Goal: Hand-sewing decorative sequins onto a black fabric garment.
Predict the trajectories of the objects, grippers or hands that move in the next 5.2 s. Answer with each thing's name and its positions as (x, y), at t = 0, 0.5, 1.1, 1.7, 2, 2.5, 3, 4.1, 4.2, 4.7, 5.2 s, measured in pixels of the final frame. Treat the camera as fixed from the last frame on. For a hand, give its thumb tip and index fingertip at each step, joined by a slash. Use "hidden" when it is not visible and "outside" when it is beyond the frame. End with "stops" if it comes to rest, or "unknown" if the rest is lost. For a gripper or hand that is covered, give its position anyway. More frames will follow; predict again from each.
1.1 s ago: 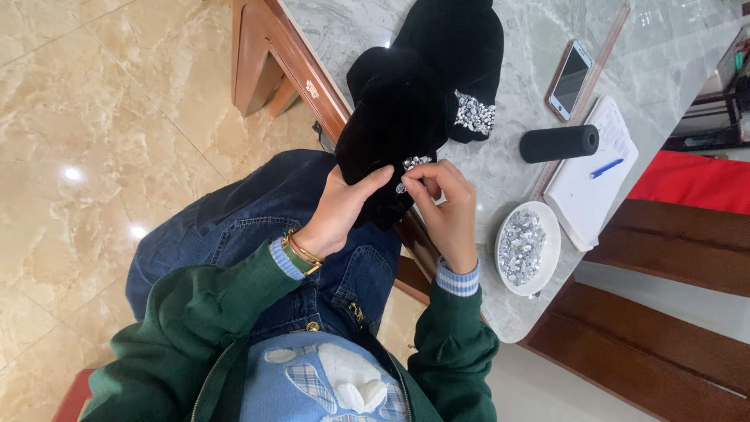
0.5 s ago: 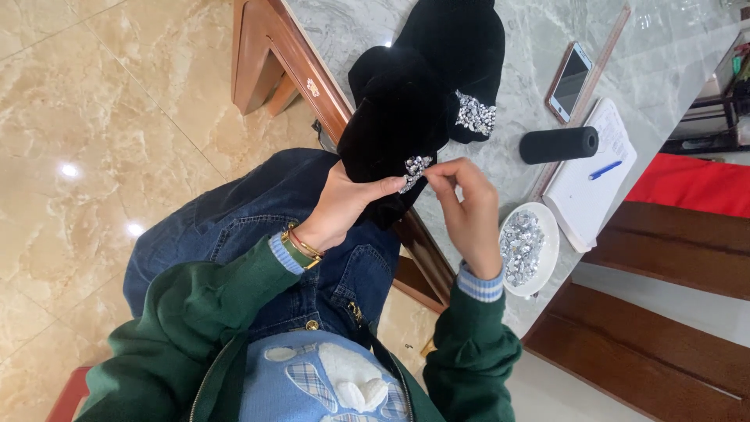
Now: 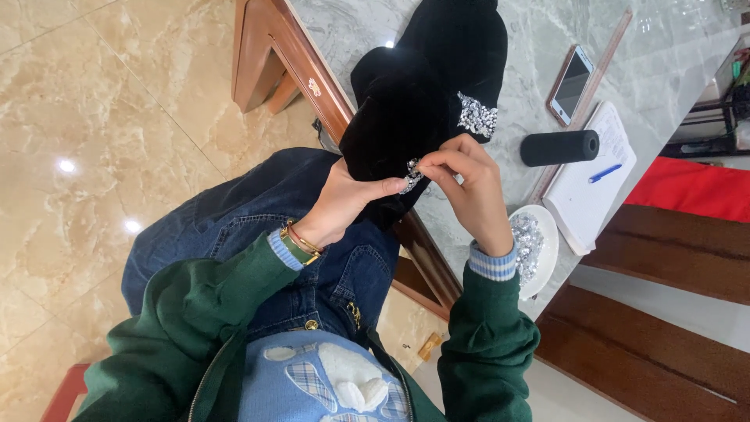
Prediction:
sewing needle with thread: (417, 168) (416, 168) (416, 168) (417, 164) (418, 162) (417, 166) (395, 181) hidden hidden (391, 195) (383, 303)
left hand: (411, 179)/(389, 152) (410, 182)/(389, 152) (410, 184)/(391, 150) (410, 188)/(391, 152) (410, 188)/(394, 153) (408, 194)/(394, 155) (406, 184)/(390, 150) (385, 175)/(361, 144) (389, 175)/(365, 145) (397, 185)/(373, 151) (388, 186)/(371, 152)
right hand: (421, 163)/(418, 164) (418, 163)/(415, 165) (417, 163)/(413, 167) (421, 161)/(417, 157) (422, 160)/(420, 154) (421, 161)/(418, 158) (400, 186)/(394, 175) outside (738, 370)/(722, 348) (394, 199)/(396, 199) (389, 299)/(389, 301)

